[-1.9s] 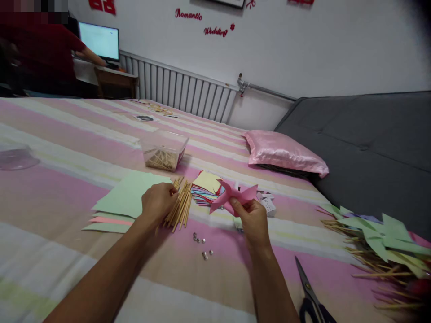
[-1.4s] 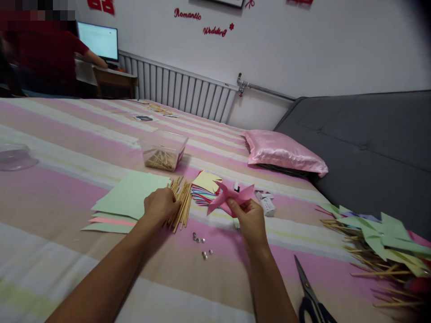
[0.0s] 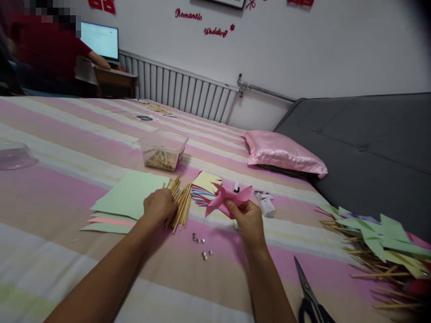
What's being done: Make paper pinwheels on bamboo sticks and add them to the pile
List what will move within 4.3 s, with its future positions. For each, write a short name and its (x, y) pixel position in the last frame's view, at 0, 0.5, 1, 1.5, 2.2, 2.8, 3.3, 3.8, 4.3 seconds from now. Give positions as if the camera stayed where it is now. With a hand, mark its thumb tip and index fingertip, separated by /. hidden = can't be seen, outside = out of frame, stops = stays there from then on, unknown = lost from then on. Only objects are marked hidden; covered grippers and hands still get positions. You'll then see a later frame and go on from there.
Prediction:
pink paper pinwheel: (229, 199) (229, 199) (232, 203) (230, 214) (223, 212) (224, 212) (224, 211) (228, 208) (225, 206)
bamboo stick: hidden hidden (208, 190) (211, 203) (213, 202) (219, 202) (221, 203) hidden hidden
left hand: (172, 204)/(172, 205) (179, 200)/(175, 203) (205, 199)/(208, 199) (208, 205)/(212, 205) (208, 207)/(210, 204) (209, 208)/(211, 206) (208, 208)/(211, 208) (207, 204)/(211, 204) (207, 203)/(210, 207)
right hand: (226, 200)/(225, 198) (227, 199)/(225, 198) (228, 203)/(227, 203) (231, 210)/(231, 211) (228, 214)/(231, 211) (227, 214)/(231, 212) (227, 214)/(231, 213) (229, 210)/(229, 203) (232, 205)/(231, 204)

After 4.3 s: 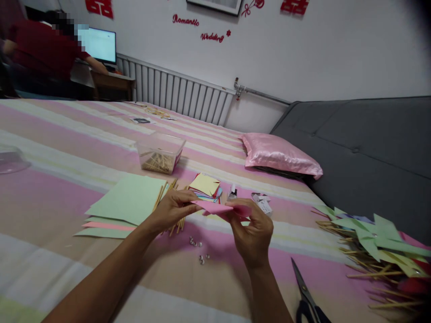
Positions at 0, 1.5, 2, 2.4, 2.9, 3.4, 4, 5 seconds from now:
pink paper pinwheel: (221, 209) (199, 198) (207, 218) (212, 217) (209, 213) (210, 216) (224, 226) (234, 223)
bamboo stick: hidden (189, 218) (192, 237) (197, 236) (194, 234) (196, 236) (207, 244) (215, 242)
left hand: (203, 206)/(206, 211) (191, 229)/(190, 225) (190, 250)/(191, 245) (194, 250)/(195, 246) (192, 247)/(193, 243) (194, 248)/(194, 246) (202, 258)/(204, 256) (205, 260)/(208, 254)
right hand: (228, 208)/(228, 207) (231, 207)/(227, 206) (237, 234)/(237, 214) (237, 235)/(231, 213) (233, 236)/(221, 224) (236, 234)/(235, 223) (223, 235)/(221, 231) (236, 228)/(235, 226)

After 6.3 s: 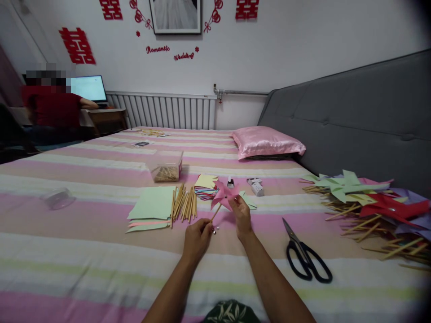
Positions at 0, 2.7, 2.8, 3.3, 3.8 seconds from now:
pink paper pinwheel: (226, 195) (411, 209) (412, 210) (420, 213) (428, 219)
bamboo stick: (216, 212) (381, 224) (382, 225) (386, 227) (388, 229)
left hand: (211, 224)/(214, 225) (220, 217)/(215, 215) stops
right hand: (230, 199)/(230, 194) (373, 231)/(365, 226) (376, 231)/(370, 227) (379, 232)/(374, 228) (380, 231)/(381, 228)

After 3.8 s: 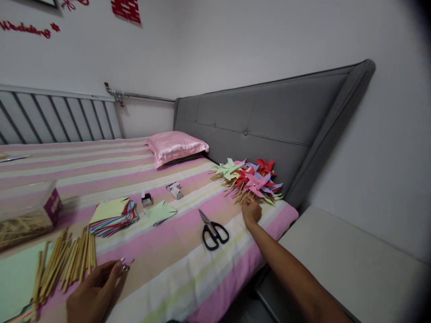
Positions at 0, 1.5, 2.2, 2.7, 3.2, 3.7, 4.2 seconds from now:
pink paper pinwheel: (257, 184) (261, 184) (265, 182) (266, 183) stops
bamboo stick: (247, 196) (254, 197) (264, 195) (264, 196) (264, 201) stops
light green pinwheel paper: (162, 213) (162, 213) (162, 213) (162, 213) (162, 213) (162, 213) (148, 225)
right hand: (245, 199)/(246, 197) (255, 200)/(255, 198) (264, 199)/(263, 196) (264, 199)/(265, 197) (261, 201)/(265, 198) (173, 192)/(181, 185) (143, 216)/(148, 211)

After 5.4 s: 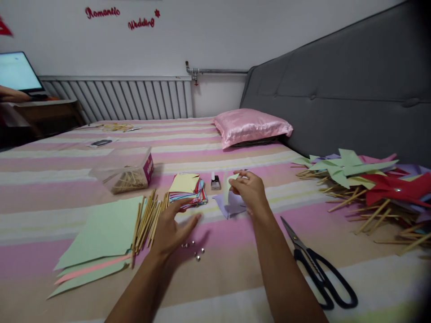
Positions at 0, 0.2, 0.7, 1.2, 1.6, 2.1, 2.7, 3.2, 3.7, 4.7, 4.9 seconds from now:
light green pinwheel paper: (231, 187) (216, 190) (183, 198) (187, 208) (187, 206) (184, 201) (185, 201) (179, 200) (180, 205) (186, 209) (187, 209)
left hand: (197, 216)/(194, 200) (207, 225)/(194, 190) (181, 203)/(185, 198) (181, 204)/(185, 200) (174, 197)/(182, 195) (186, 205)/(185, 199) (179, 201)/(181, 196) (173, 201)/(173, 195) (168, 198)/(171, 194) (184, 207)/(187, 205) (185, 208)/(188, 204)
right hand: (230, 179)/(233, 173) (216, 181)/(221, 174) (188, 193)/(195, 184) (200, 197)/(199, 191) (204, 195)/(201, 187) (199, 194)/(200, 185) (200, 203)/(200, 177) (201, 212)/(187, 198) (189, 210)/(188, 212) (192, 205)/(195, 211) (193, 205)/(197, 211)

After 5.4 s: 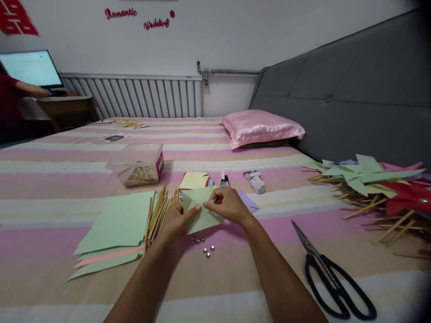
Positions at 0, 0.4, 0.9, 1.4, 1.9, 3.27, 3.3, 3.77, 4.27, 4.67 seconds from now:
light green pinwheel paper: (201, 208) (200, 211) (199, 209) (191, 203) (188, 201) (190, 197) (190, 197) (189, 197) (195, 198) (199, 208)
left hand: (202, 207)/(200, 208) (201, 211)/(198, 208) (199, 208)/(198, 201) (192, 202)/(190, 194) (188, 200)/(188, 195) (194, 201)/(191, 197) (194, 201)/(191, 197) (192, 198)/(189, 194) (194, 200)/(193, 196) (200, 205)/(200, 205)
right hand: (207, 204)/(211, 208) (206, 206)/(207, 199) (209, 197)/(204, 182) (213, 189)/(209, 183) (202, 214)/(191, 208) (197, 197)/(201, 202) (197, 197)/(201, 202) (194, 200)/(202, 186) (200, 195)/(212, 177) (203, 205)/(208, 179)

